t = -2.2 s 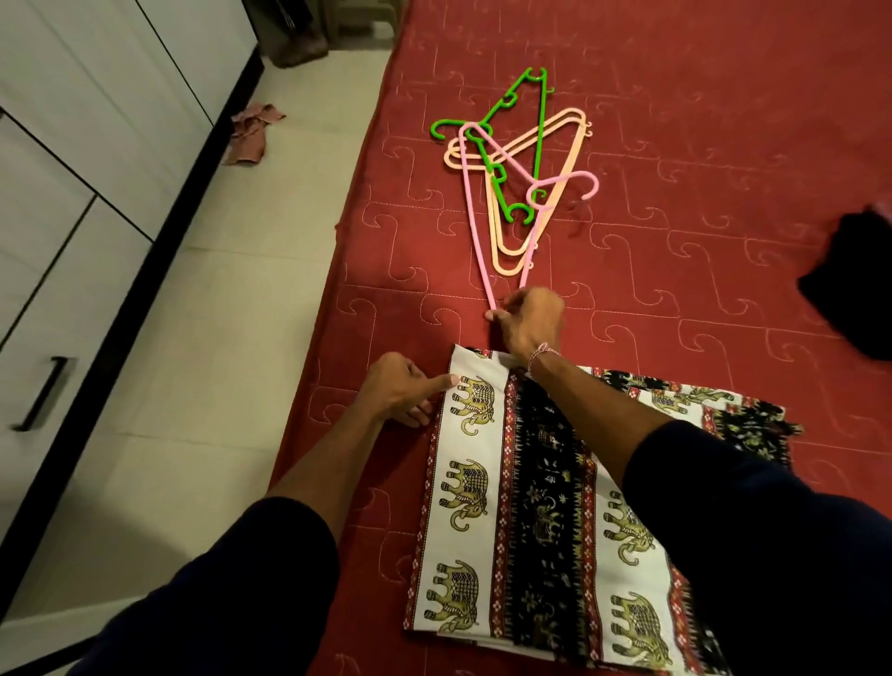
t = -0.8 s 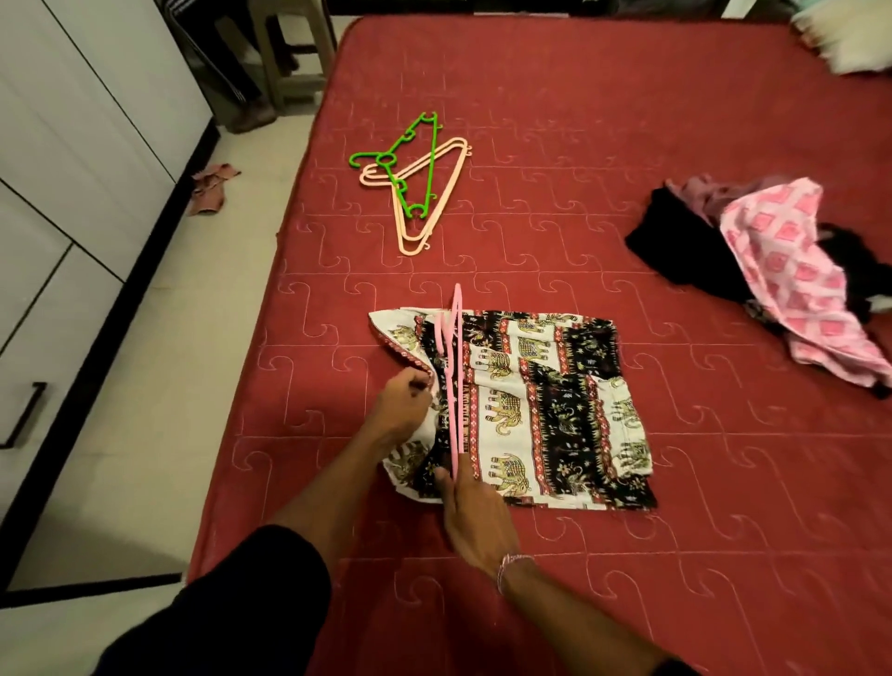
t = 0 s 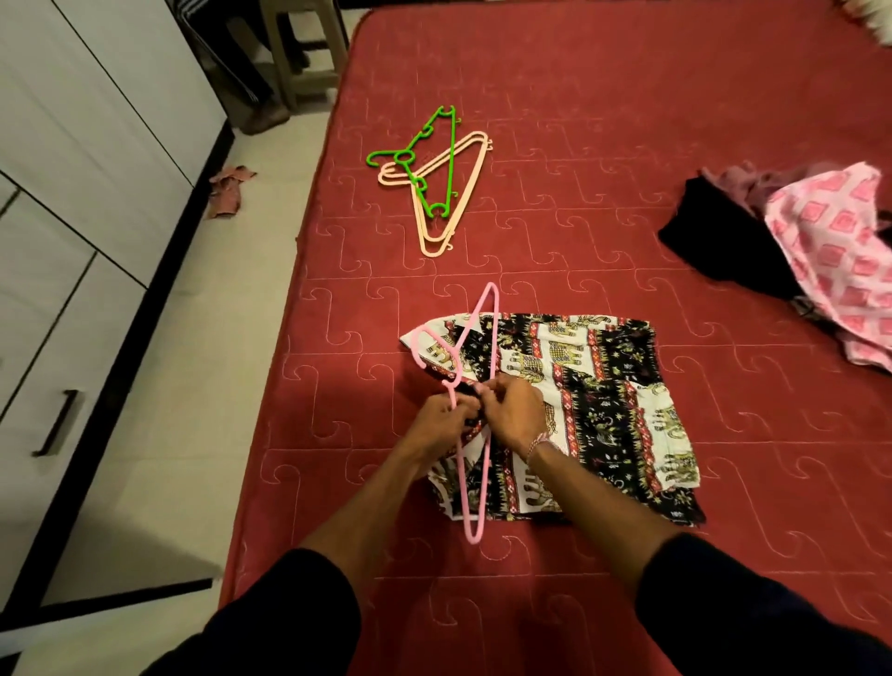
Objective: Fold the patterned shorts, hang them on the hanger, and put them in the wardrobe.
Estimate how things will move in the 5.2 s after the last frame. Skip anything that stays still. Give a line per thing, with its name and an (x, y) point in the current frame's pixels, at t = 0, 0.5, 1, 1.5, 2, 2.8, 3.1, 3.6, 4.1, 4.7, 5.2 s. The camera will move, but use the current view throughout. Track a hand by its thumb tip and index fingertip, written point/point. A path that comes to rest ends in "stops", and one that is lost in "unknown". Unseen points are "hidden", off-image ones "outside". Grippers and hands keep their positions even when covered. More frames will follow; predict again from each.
pink plastic hanger: (471, 390) (469, 388) (502, 390) (513, 394) (523, 350) hidden hidden hidden hidden hidden hidden
elephant-patterned shorts: (564, 415) (586, 414) (593, 419) (601, 418) (606, 413) (359, 255) hidden hidden hidden hidden hidden
left hand: (470, 409)/(486, 414) (463, 378)/(475, 397) (502, 382)/(511, 397) (518, 383)/(521, 397) (512, 349)/(520, 360) unknown
right hand: (479, 385)/(480, 389) (611, 417)/(606, 411) (660, 377)/(661, 390) (684, 406)/(705, 393) (575, 276)/(574, 212) outside unknown

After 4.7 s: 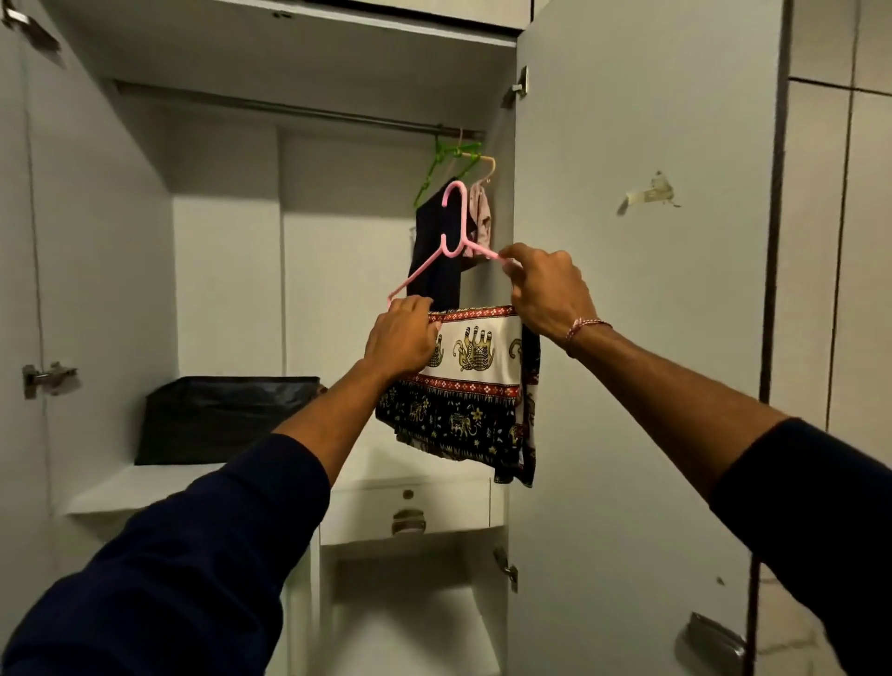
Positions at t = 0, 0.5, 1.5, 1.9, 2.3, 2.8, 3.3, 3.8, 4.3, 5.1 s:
pink plastic hanger: (457, 256) (432, 232) (393, 205) (407, 189) (408, 198) (405, 206) (375, 245) (375, 245) hidden hidden
elephant-patterned shorts: (463, 387) (442, 316) (421, 242) (426, 222) (431, 227) (427, 230) (411, 238) (411, 238) hidden hidden
left hand: (438, 322)/(429, 301) (427, 267)/(414, 251) (410, 205)/(402, 187) (413, 191)/(406, 175) (412, 202)/(407, 188) (406, 214)/(404, 207) (431, 248)/(430, 236) (529, 340)/(532, 316) (710, 491)/(723, 461) unknown
right hand: (506, 266)/(502, 251) (469, 225)/(471, 215) (440, 162)/(442, 159) (441, 151)/(445, 148) (441, 156)/(443, 154) (436, 162)/(447, 157) (452, 234)/(463, 224) (524, 349)/(530, 336) (736, 539)/(750, 524) unknown

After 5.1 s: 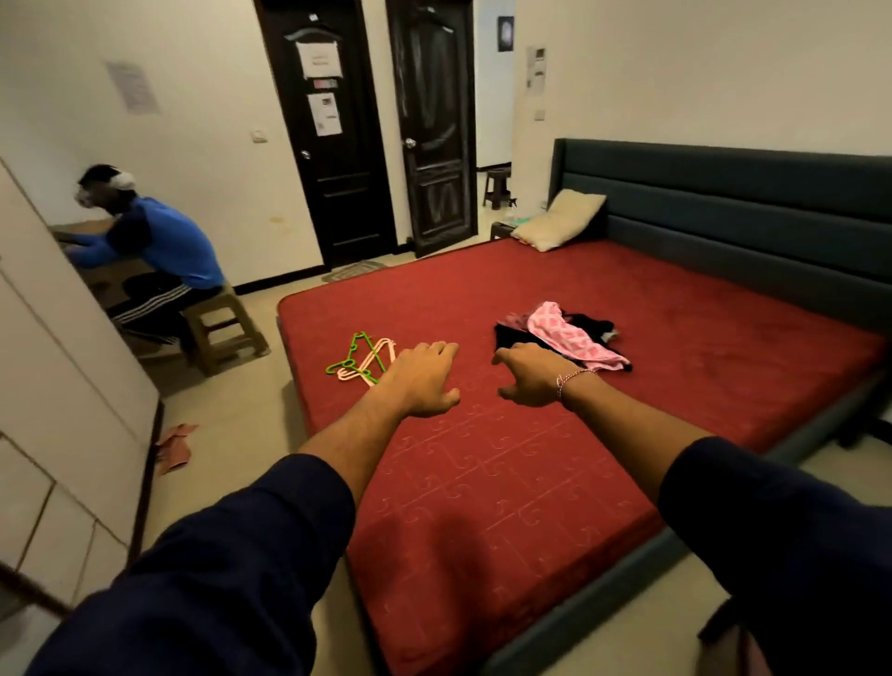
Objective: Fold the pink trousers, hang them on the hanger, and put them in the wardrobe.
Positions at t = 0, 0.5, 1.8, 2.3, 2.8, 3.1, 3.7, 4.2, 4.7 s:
pink diamond-patterned trousers: (569, 337) (569, 337) (562, 321) (562, 319) (555, 321) (554, 296) (540, 249) (507, 267) (481, 285)
left hand: (460, 392)/(455, 342) (513, 337)/(507, 308) (549, 368)/(541, 355) (547, 323)/(550, 337) (544, 318)/(548, 324) (537, 288)/(542, 293) (510, 220)/(517, 221) (455, 160)/(461, 189) (455, 150)/(446, 174)
right hand: (498, 390)/(496, 357) (541, 353)/(545, 337) (570, 341)/(568, 342) (554, 331)/(559, 329) (553, 318)/(551, 327) (550, 275)/(537, 292) (534, 217)/(530, 225) (531, 169)/(522, 184) (519, 149)/(511, 160)

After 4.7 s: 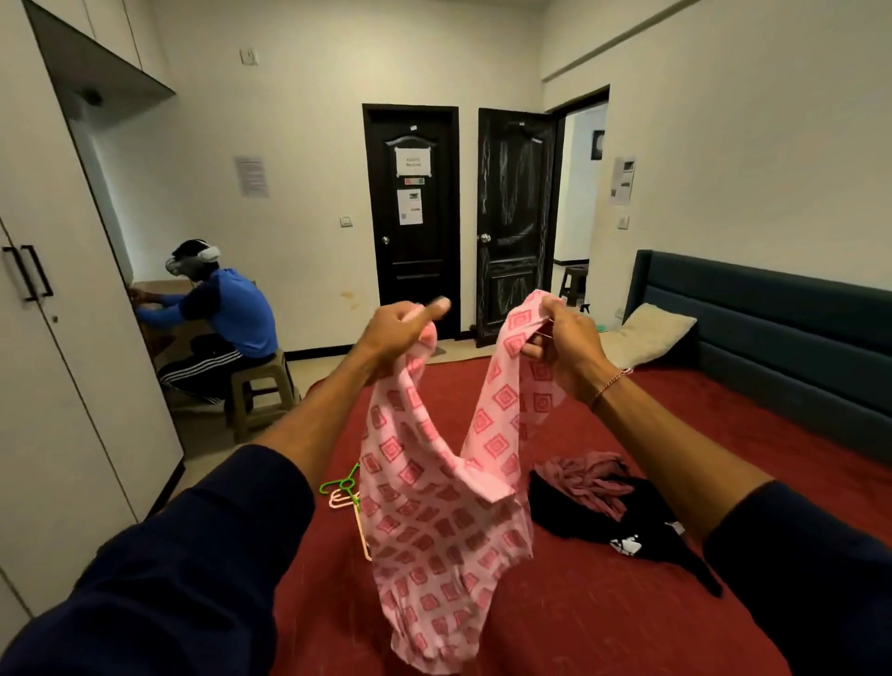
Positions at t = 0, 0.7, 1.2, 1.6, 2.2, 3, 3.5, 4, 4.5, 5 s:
pink diamond-patterned trousers: (449, 509) (482, 430) (509, 443) (527, 412) (481, 407) (515, 413) (546, 352) (523, 360) (527, 388) (529, 389)
left hand: (445, 303)/(432, 329) (472, 237)/(491, 247) (490, 262)/(453, 218) (508, 286)/(487, 280) (310, 222)/(292, 215) (492, 212)/(504, 218) (466, 192)/(468, 202) (415, 180)/(419, 188) (433, 181)/(439, 183) (433, 190)/(434, 198)
right hand: (544, 307)/(530, 319) (495, 361)/(494, 364) (479, 261)/(475, 278) (500, 267)/(493, 266) (552, 290)/(548, 302) (519, 288)/(511, 296) (517, 224)/(515, 203) (594, 211)/(588, 197) (584, 255)/(572, 246) (604, 264)/(537, 233)

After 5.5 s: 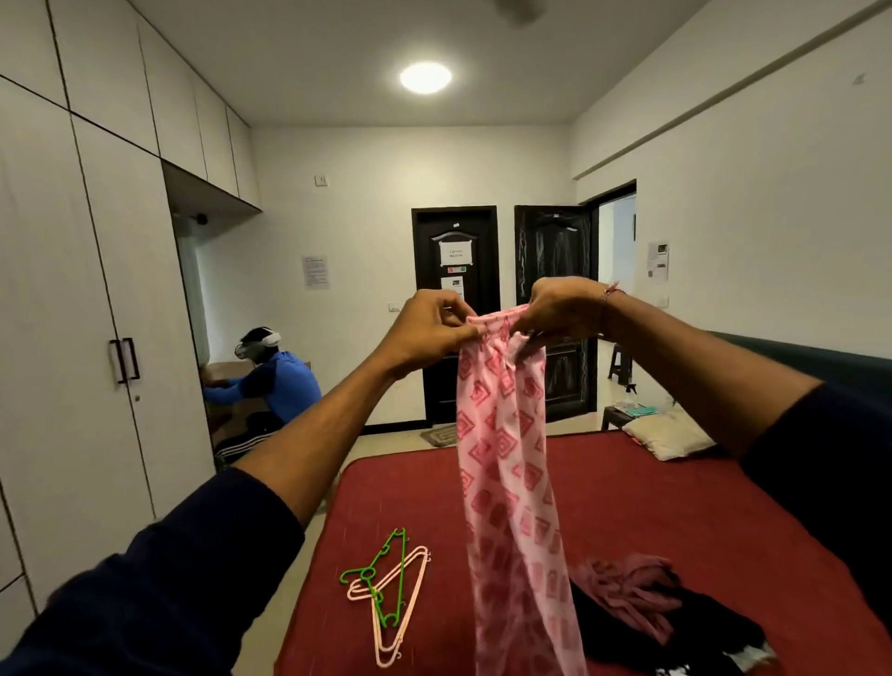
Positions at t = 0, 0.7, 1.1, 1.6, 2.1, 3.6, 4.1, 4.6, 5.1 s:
pink diamond-patterned trousers: (513, 495) (519, 490) (467, 490) (498, 497) (492, 495) (475, 459) (490, 479) (534, 555) outside
left hand: (484, 327)/(476, 323) (480, 321)/(479, 316) (439, 310)/(441, 313) (485, 336)/(469, 283) (506, 336)/(489, 343) (386, 281)/(377, 292) (392, 318)/(386, 327) (387, 433)/(396, 445) outside
right hand: (516, 337)/(524, 338) (503, 300)/(525, 335) (521, 334)/(526, 331) (493, 325)/(503, 295) (511, 331)/(525, 321) (541, 388)/(547, 372) (554, 417)/(557, 411) (581, 418)/(575, 429) outside

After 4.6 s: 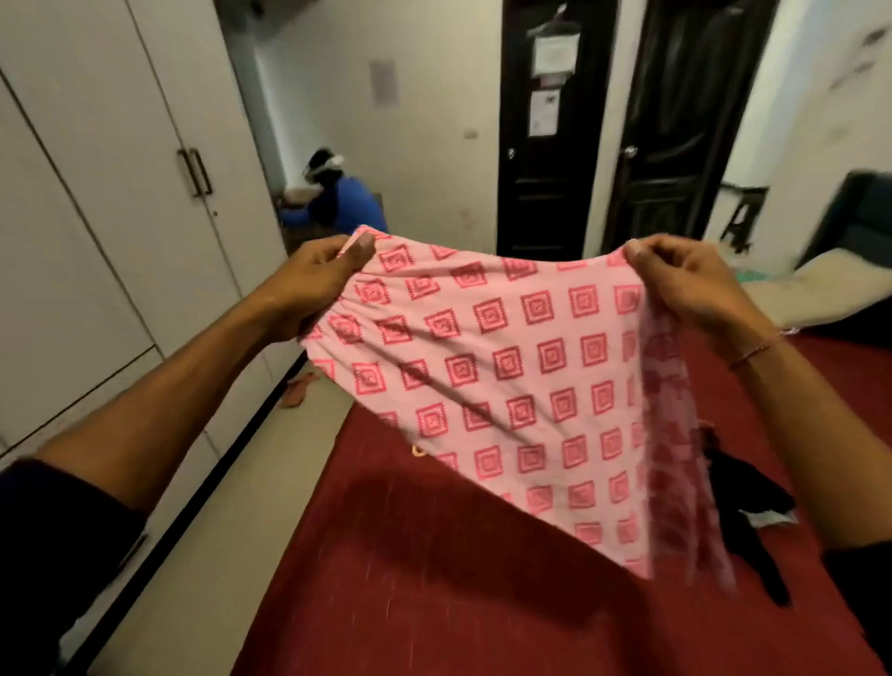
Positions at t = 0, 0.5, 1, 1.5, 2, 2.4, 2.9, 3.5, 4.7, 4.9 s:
pink diamond-patterned trousers: (523, 390) (441, 620) (426, 618) (441, 609) (453, 619) (453, 619) (441, 601) (453, 590) (450, 589) (444, 591)
left hand: (372, 239)/(388, 257) (314, 560)/(310, 577) (314, 552)/(306, 567) (325, 553)/(309, 542) (399, 586)/(390, 545) (448, 573)/(436, 541) (558, 580)/(554, 571) (583, 588)/(573, 591) (569, 563)/(564, 565) (570, 567)/(564, 568)
right hand: (629, 247)/(618, 261) (428, 518)/(433, 525) (420, 515)/(429, 518) (415, 530)/(421, 520) (452, 578)/(463, 554) (500, 596)/(503, 573) (588, 589)/(594, 591) (606, 591)/(610, 568) (612, 568)/(616, 569) (604, 570)/(616, 570)

